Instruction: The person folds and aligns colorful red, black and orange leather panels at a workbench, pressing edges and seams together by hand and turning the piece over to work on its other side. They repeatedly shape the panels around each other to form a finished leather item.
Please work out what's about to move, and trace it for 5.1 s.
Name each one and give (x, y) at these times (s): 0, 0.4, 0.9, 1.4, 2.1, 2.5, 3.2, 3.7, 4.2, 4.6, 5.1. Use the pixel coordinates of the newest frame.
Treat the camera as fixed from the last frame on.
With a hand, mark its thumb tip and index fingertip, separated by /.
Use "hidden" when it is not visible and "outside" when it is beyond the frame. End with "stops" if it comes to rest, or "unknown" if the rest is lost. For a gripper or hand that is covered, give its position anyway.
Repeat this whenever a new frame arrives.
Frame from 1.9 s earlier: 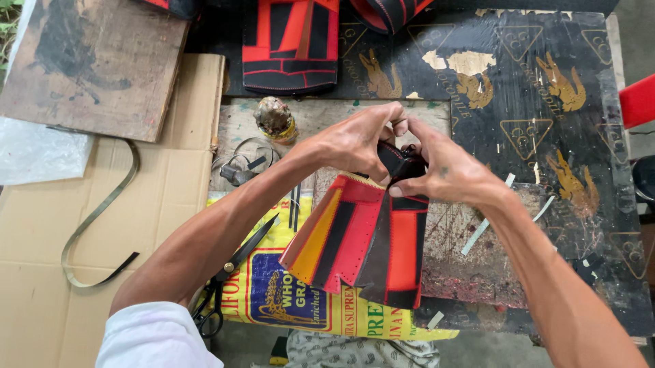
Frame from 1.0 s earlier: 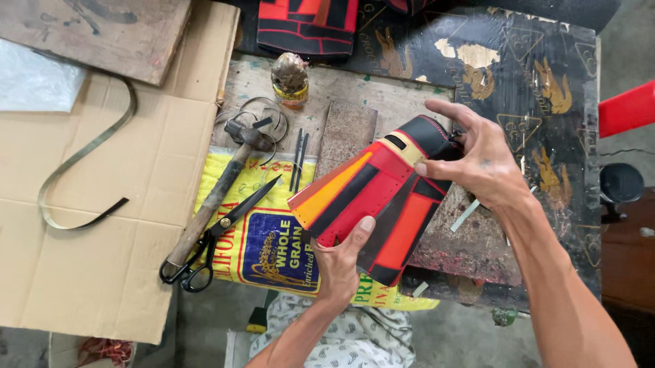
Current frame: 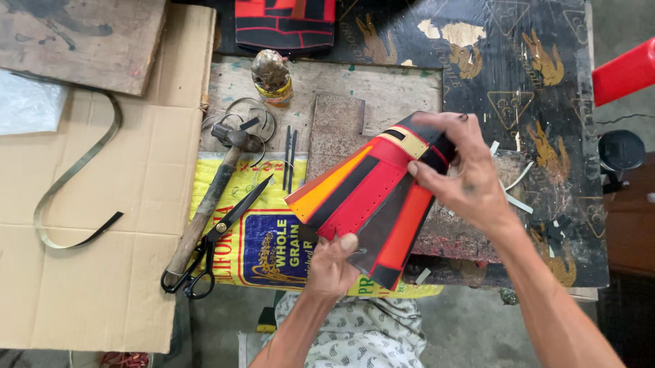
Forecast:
red, black and orange leather panel piece: (374, 199) (377, 203) (373, 202) (374, 203) (385, 199) (380, 203) (396, 214) (475, 78) (389, 127) (362, 144) (367, 149)
left hand: (348, 241)/(346, 205) (378, 249)/(386, 219) (376, 244)/(383, 217) (380, 246)/(387, 216) (389, 234)/(398, 203) (356, 218)/(369, 187) (357, 225)/(365, 210) (339, 173)/(339, 149) (353, 194)/(339, 143) (328, 196)/(319, 162) (343, 211)/(327, 180)
right hand: (410, 167)/(422, 123) (412, 187)/(422, 162) (399, 202)/(418, 162) (399, 204)/(418, 170) (393, 198)/(422, 144) (435, 175)/(450, 106) (479, 176)/(480, 121) (411, 193)/(411, 182) (349, 231)/(350, 209) (374, 242)/(402, 223) (366, 204)/(413, 170)

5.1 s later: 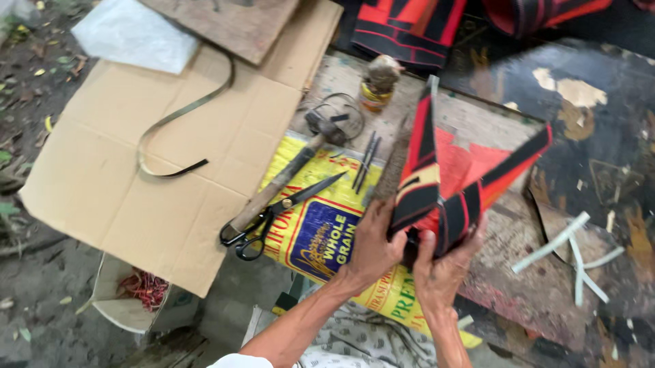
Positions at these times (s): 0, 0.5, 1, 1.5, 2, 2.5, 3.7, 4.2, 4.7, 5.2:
red, black and orange leather panel piece: (450, 179) (463, 186) (459, 194) (457, 187) (457, 189) (460, 177) (469, 178) (469, 178) (469, 178) (447, 173)
thin black leather strip: (340, 112) (340, 112) (339, 120) (335, 122) (329, 122) (309, 132) (327, 168) (318, 181) (332, 252) (444, 105)
curled thin leather strip with pale underside: hidden hidden hidden hidden hidden (287, 92) (307, 130) (306, 152) (305, 167) (305, 167)
left hand: (399, 230)/(394, 196) (356, 168)/(354, 165) (338, 163)/(336, 161) (325, 150)/(329, 135) (317, 145)/(323, 130) (306, 151)/(316, 115) (323, 183)/(329, 172) (316, 208)/(318, 195) (330, 243)/(337, 233) (436, 146)/(442, 134)
right hand: (427, 231)/(487, 215) (436, 238)/(495, 223) (438, 245)/(491, 231) (437, 238)/(487, 224) (438, 236)/(487, 219) (439, 231)/(490, 212) (349, 169)/(346, 156) (332, 113)/(328, 116) (410, 281)/(426, 270) (403, 255)/(393, 221)

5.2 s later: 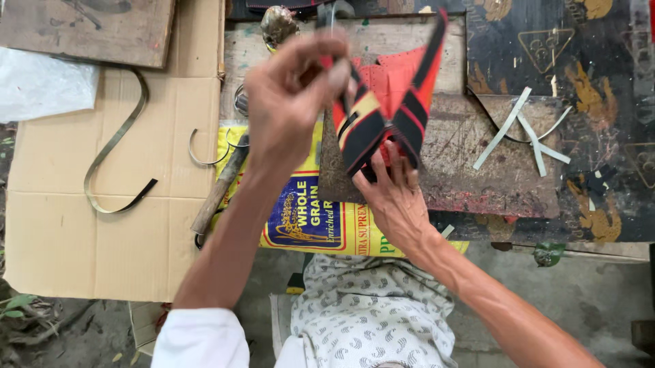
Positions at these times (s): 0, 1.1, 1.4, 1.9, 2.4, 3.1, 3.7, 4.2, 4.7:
red, black and orange leather panel piece: (387, 102) (372, 112) (376, 115) (378, 109) (375, 110) (360, 116) stops
left hand: (342, 77)/(343, 62) (383, 127)/(381, 123) (386, 134)/(383, 132) (387, 120)/(381, 119) (372, 106)/(366, 103) (369, 135)/(369, 122) (371, 138)/(373, 121) (373, 137)/(375, 120) (375, 134)/(377, 116)
right hand: (377, 198)/(355, 169) (388, 193)/(376, 173) (391, 191)/(379, 174) (394, 179)/(383, 166) (391, 186)/(377, 168) (393, 183)/(378, 169) (394, 181)/(378, 167) (394, 181)/(380, 168) (397, 185)/(380, 169)

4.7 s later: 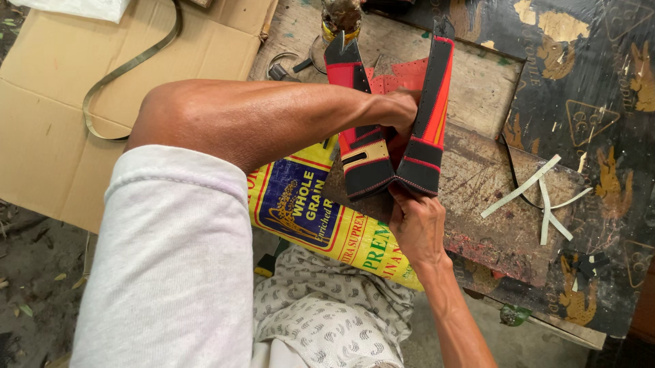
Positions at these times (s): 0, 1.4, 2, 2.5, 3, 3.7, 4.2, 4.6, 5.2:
red, black and orange leather panel piece: (392, 128) (398, 121) (403, 119) (400, 119) (405, 121) (404, 150) (414, 167) stops
thin black leather strip: hidden hidden hidden hidden hidden (391, 146) (395, 166) (395, 164) (394, 152)
left hand: (394, 147)/(401, 130) (403, 109)/(417, 91) (405, 98)/(411, 91) (398, 97)/(405, 91) (391, 96)/(394, 94) (404, 107)/(412, 100) (409, 122)/(416, 118) (410, 123)/(417, 118) (409, 106)/(415, 99)
right hand: (402, 207)/(392, 186) (400, 207)/(390, 180) (404, 202)/(390, 170) (399, 209)/(388, 174) (392, 204)/(383, 173) (391, 230)/(381, 184) (390, 251)/(376, 206) (381, 232)/(367, 190) (373, 216)/(363, 175)

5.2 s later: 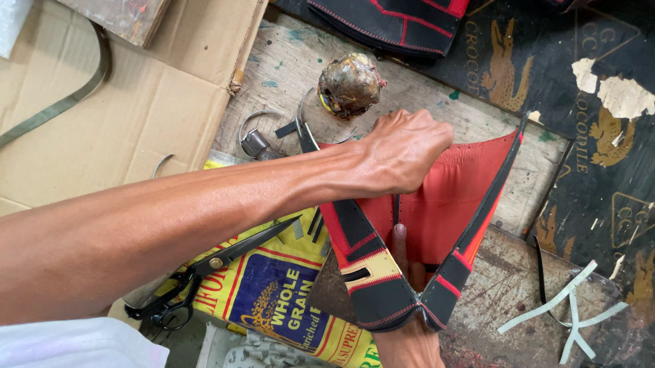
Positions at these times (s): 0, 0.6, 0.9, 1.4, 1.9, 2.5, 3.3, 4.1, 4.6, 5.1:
red, black and orange leather panel piece: (414, 230) (415, 226) (415, 227) (414, 221) (414, 217) (410, 208) (405, 189) (418, 184) (520, 193) (468, 221)
thin black leather strip: (396, 210) (396, 195) (395, 188) (393, 177) (392, 176) (392, 174) (389, 177) hidden hidden hidden
left hand: (418, 157)/(426, 148) (415, 156)/(422, 147) (415, 156)/(423, 146) (418, 134)/(424, 132) (402, 145)/(408, 138) (408, 135)/(411, 131) (387, 147)/(398, 119) (428, 158)/(405, 147) outside/(627, 49) (300, 277)/(312, 251)
right hand: (365, 274)/(357, 234) (361, 275)/(358, 234) (369, 297)/(368, 261) (376, 295)/(383, 269) (376, 288)/(382, 271) (369, 273)/(374, 239) (380, 316)/(387, 275) (381, 279)/(388, 250) (550, 355)/(586, 347) (616, 171)/(606, 170)

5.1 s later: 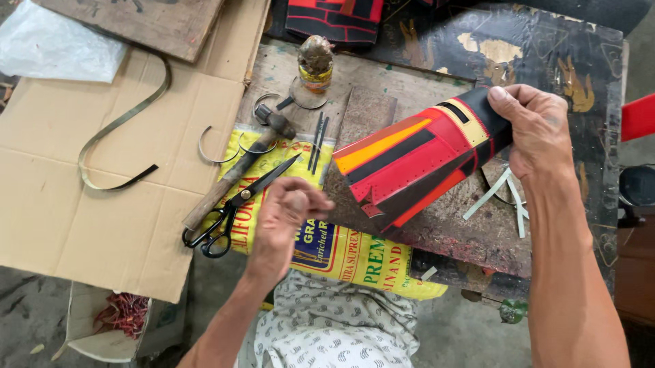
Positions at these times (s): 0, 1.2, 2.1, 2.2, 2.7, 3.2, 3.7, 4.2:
red, black and orange leather panel piece: (422, 158) (403, 160) (398, 157) (397, 157) (397, 157) (395, 159) (405, 154) (411, 148)
left hand: (303, 189)/(310, 180) (384, 164)/(392, 150) (401, 147)/(404, 128) (402, 146)/(405, 128) (402, 147)/(405, 130) (399, 151)/(401, 134) (391, 172)/(392, 150) (396, 177)/(393, 156)
right hand: (494, 91)/(491, 95) (414, 185)/(417, 143) (425, 155)/(428, 127) (426, 154)/(428, 126) (423, 154)/(426, 128) (419, 158)/(422, 130) (416, 170)/(420, 139) (416, 170)/(419, 141)

